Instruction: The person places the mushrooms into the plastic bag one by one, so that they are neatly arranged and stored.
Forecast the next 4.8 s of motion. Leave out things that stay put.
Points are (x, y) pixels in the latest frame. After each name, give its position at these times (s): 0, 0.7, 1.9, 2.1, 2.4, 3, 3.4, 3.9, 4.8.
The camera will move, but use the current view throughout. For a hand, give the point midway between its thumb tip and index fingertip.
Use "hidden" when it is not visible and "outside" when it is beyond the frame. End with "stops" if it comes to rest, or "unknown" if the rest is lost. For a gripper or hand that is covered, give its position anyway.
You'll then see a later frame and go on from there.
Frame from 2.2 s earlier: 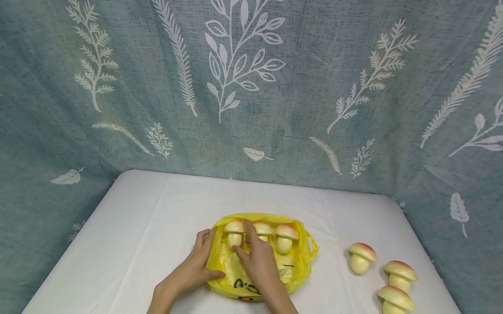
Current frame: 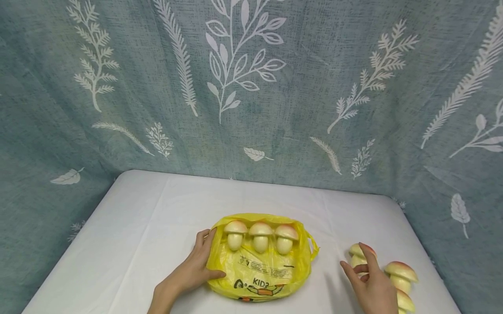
red-capped cream mushroom: (360, 256) (360, 256) (363, 255) (363, 255) (359, 255) (357, 252) (354, 249) (344, 246) (308, 248)
right hand: (353, 249) (364, 257) (367, 254) (368, 254) (364, 253) (362, 250) (359, 249) (350, 247) (315, 248)

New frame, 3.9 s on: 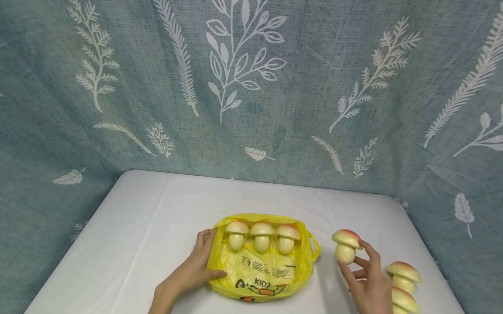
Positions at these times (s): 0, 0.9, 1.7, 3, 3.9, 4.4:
red-capped cream mushroom: (347, 246) (310, 248) (286, 258) (286, 266) stops
right hand: (352, 247) (317, 248) (292, 256) (292, 265) (297, 262) (319, 263)

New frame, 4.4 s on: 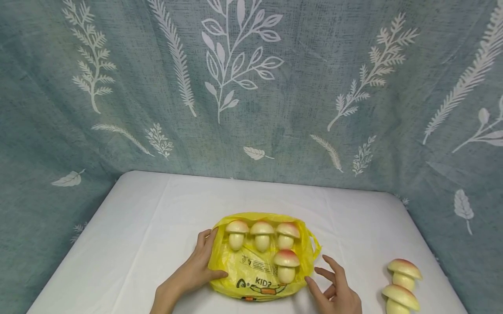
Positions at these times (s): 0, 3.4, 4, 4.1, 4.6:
red-capped cream mushroom: (398, 301) (389, 297) (362, 284) (357, 282) (331, 276)
right hand: (319, 262) (395, 286) (370, 274) (366, 273) (339, 267)

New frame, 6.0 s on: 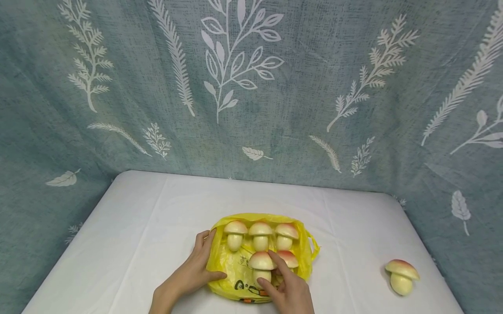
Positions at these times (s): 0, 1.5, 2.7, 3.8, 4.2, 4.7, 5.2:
right hand: (267, 258) (268, 265) (378, 266) (403, 271) stops

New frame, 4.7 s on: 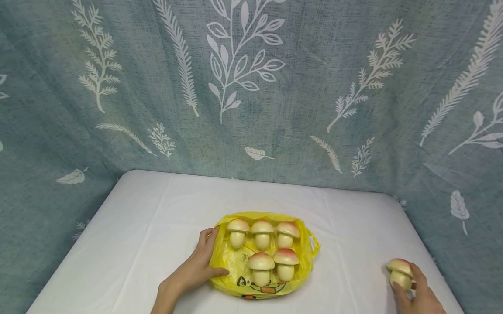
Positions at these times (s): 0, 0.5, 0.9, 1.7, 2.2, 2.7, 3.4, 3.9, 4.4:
red-capped cream mushroom: (401, 274) (401, 275) (398, 268) (378, 255) (355, 254) (330, 251) (296, 249) (272, 251) (248, 253)
right hand: (405, 270) (405, 269) (403, 262) (384, 250) (361, 249) (337, 246) (302, 245) (279, 247) (254, 249)

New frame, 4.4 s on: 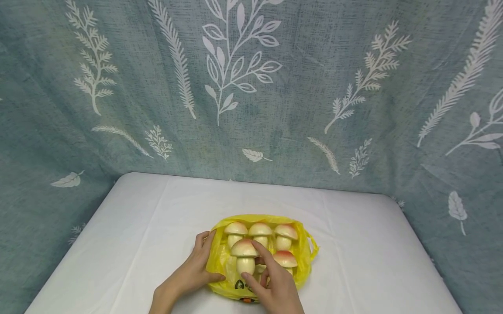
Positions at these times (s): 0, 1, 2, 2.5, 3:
red-capped cream mushroom: (245, 256) (231, 262) (229, 264) (230, 264) hidden
right hand: (252, 252) (236, 256) (237, 262) (235, 262) unknown

